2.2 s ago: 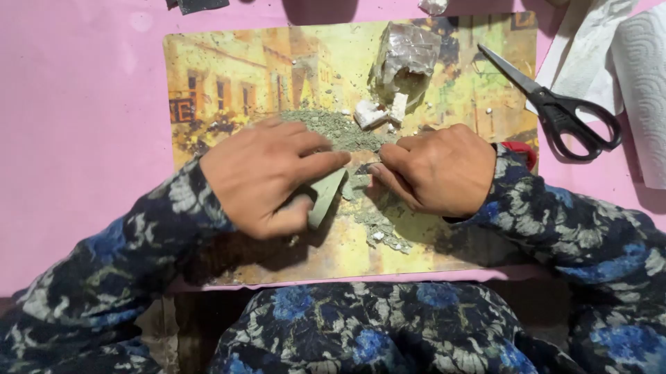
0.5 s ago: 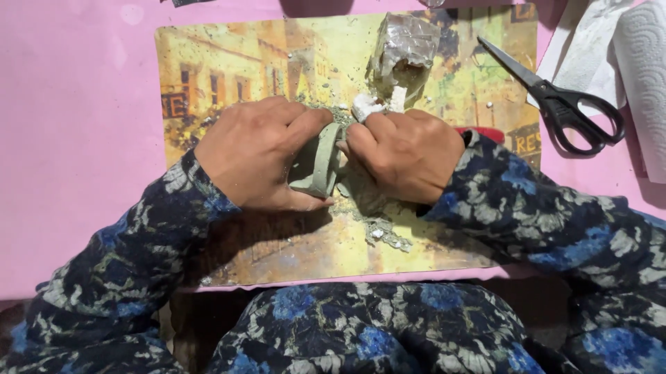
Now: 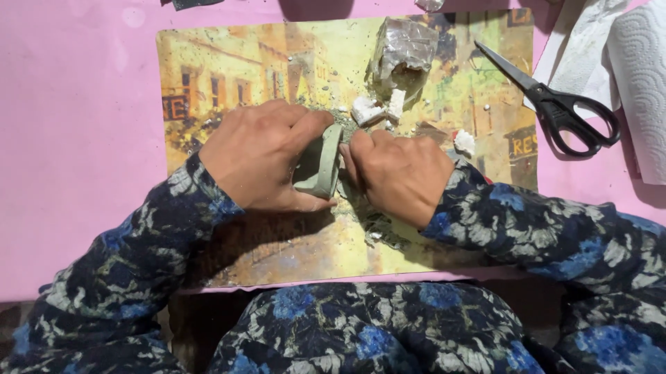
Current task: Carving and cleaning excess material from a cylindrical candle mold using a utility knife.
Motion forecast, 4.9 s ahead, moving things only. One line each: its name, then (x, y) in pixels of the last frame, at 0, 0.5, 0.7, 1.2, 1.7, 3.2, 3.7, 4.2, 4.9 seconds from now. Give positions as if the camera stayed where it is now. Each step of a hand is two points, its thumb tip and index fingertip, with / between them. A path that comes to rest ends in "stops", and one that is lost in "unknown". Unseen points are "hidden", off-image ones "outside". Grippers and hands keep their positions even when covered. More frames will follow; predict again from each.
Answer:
red utility knife: (466, 166) (488, 161) (498, 159) hidden hidden hidden hidden hidden hidden
right hand: (351, 159)/(372, 154) (353, 154)/(380, 165) (353, 150)/(382, 151) (335, 150)/(360, 158) (334, 151)/(358, 150) (338, 150)/(361, 164) (340, 143)/(369, 141) (341, 140)/(371, 147) (336, 144)/(363, 152)

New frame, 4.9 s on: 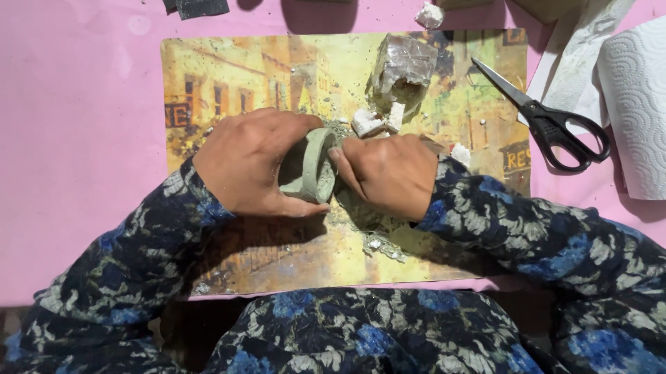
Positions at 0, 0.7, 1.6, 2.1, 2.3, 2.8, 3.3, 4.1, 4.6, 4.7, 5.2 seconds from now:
pale green cylindrical mold: (307, 166) (306, 168) (305, 165) (302, 164) (301, 163) (301, 165) (310, 172) (326, 182) (310, 169) stops
left hand: (322, 204)/(319, 125) (320, 207)/(317, 125) (319, 204)/(316, 124) (317, 206)/(314, 127) (317, 205)/(314, 126) (318, 207)/(313, 130) (326, 209)/(315, 129) (325, 223)/(327, 132) (320, 205)/(321, 126) stops
right hand: (334, 155)/(359, 163) (332, 166)/(357, 175) (337, 153)/(365, 155) (336, 151)/(362, 153) (338, 158)/(364, 164) (330, 168)/(354, 188) (334, 170)/(356, 192) (343, 177)/(368, 185) (343, 161)/(368, 176) (351, 164)/(381, 180) (348, 162)/(371, 183)

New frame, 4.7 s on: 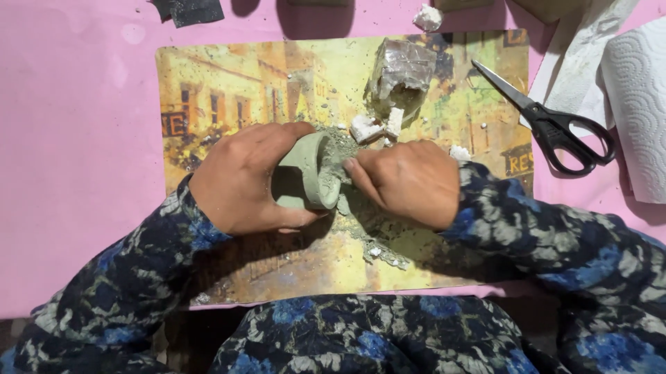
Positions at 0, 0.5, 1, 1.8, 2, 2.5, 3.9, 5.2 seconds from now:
pale green cylindrical mold: (304, 171) (306, 172) (312, 179) (308, 175) (309, 173) (307, 175) (311, 178) (325, 189)
left hand: (315, 211)/(309, 129) (316, 212)/(313, 129) (317, 215)/(321, 138) (319, 213)/(314, 133) (322, 209)/(316, 131) (320, 208)/(313, 133) (320, 216)/(317, 136) (320, 243)/(344, 143)
right hand: (347, 167)/(378, 181) (345, 165)/(368, 185) (336, 174)/(362, 195) (346, 166)/(373, 181) (342, 166)/(367, 182) (336, 171)/(360, 185) (338, 177)/(362, 200) (355, 176)/(374, 179)

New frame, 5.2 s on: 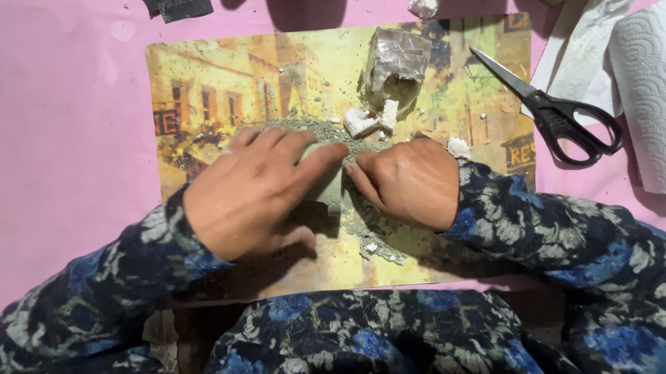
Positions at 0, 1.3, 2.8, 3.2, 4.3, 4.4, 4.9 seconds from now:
left hand: (316, 242)/(338, 139) (333, 218)/(313, 134) (334, 214)/(315, 136) (321, 219)/(315, 137) (329, 212)/(310, 136) (322, 220)/(313, 135) (327, 219)/(314, 139)
right hand: (351, 172)/(372, 173) (336, 170)/(362, 186) (331, 180)/(360, 207) (336, 168)/(366, 181) (340, 166)/(369, 175) (341, 169)/(371, 179) (341, 173)/(371, 181)

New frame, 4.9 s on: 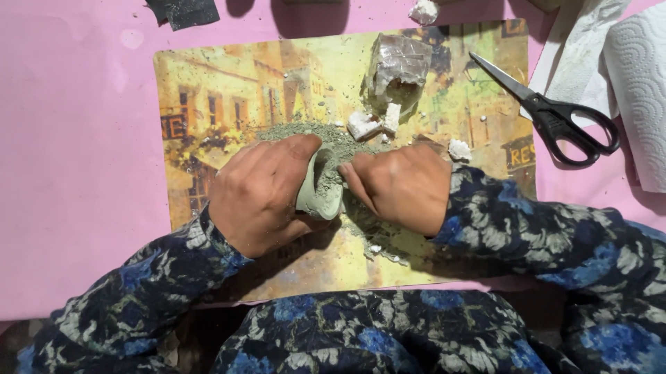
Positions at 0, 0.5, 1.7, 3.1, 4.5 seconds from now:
left hand: (329, 218)/(316, 138) (314, 225)/(315, 143) (322, 220)/(321, 142) (330, 221)/(324, 147) (323, 219)/(323, 144)
right hand: (342, 172)/(373, 180) (346, 167)/(375, 180) (334, 166)/(364, 171) (335, 176)/(366, 188) (328, 182)/(358, 203)

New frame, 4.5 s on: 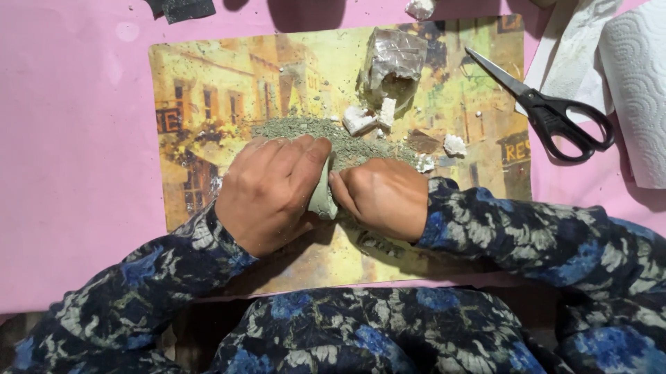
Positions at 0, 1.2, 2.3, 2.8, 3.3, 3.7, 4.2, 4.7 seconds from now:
pale green cylindrical mold: (322, 191) (321, 206) (319, 196) (319, 198) (317, 196) (320, 200) stops
red utility knife: hidden (491, 166) (463, 150) (496, 164) (480, 179) (494, 162) (460, 158) (503, 171)
left hand: (324, 218)/(325, 142) (337, 253)/(330, 162) (336, 235)/(333, 152) (333, 241)/(328, 152) (336, 237)/(323, 149) (337, 240)/(328, 156) stops
right hand: (329, 180)/(359, 202) (354, 180)/(385, 181) (336, 174)/(366, 167) (359, 177)/(397, 185) (345, 182)/(375, 191) (355, 183)/(388, 194) (336, 184)/(367, 178) (358, 184)/(393, 197)

